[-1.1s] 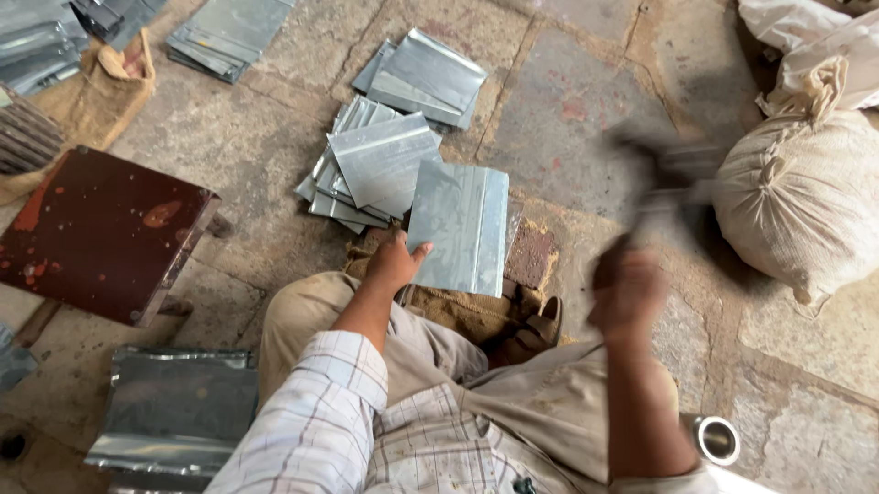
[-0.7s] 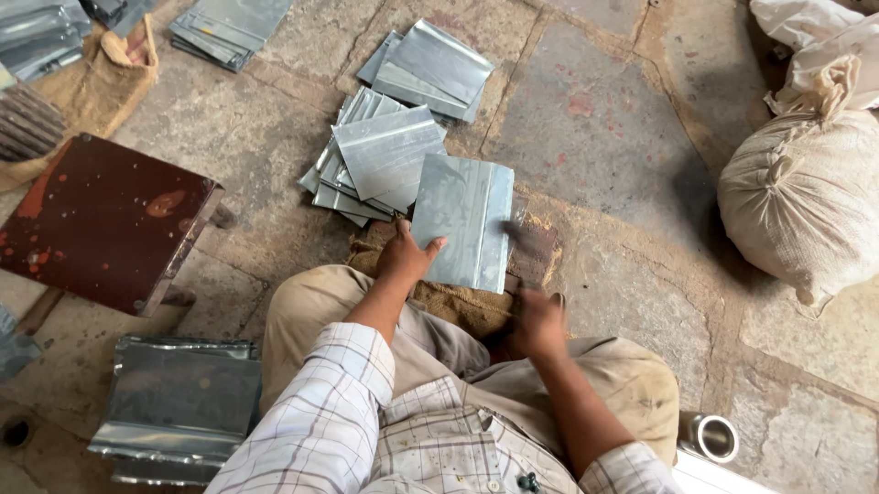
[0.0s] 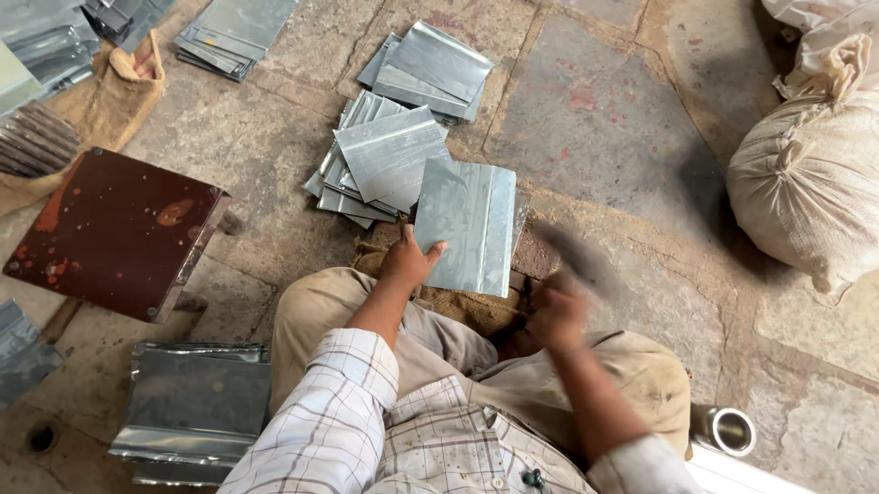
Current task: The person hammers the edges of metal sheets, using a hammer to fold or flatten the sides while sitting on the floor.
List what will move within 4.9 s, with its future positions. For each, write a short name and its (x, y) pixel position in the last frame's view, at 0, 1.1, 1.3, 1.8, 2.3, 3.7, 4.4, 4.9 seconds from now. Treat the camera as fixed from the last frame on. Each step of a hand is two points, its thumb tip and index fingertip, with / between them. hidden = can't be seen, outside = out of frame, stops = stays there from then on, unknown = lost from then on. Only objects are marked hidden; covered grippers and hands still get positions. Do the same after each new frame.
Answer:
metal hammer: (566, 263) (745, 204) (790, 344) (702, 182) (523, 235) (529, 211) (539, 194) (548, 210)
ridged galvanized metal sheet: (466, 226) (460, 236) stops
right hand: (554, 288)/(543, 279) (666, 259)/(664, 245) (718, 308)/(691, 281) (676, 233)/(661, 232) (530, 264)/(529, 272) (532, 255)/(535, 253) (537, 245)/(544, 231) (546, 246)/(549, 225)

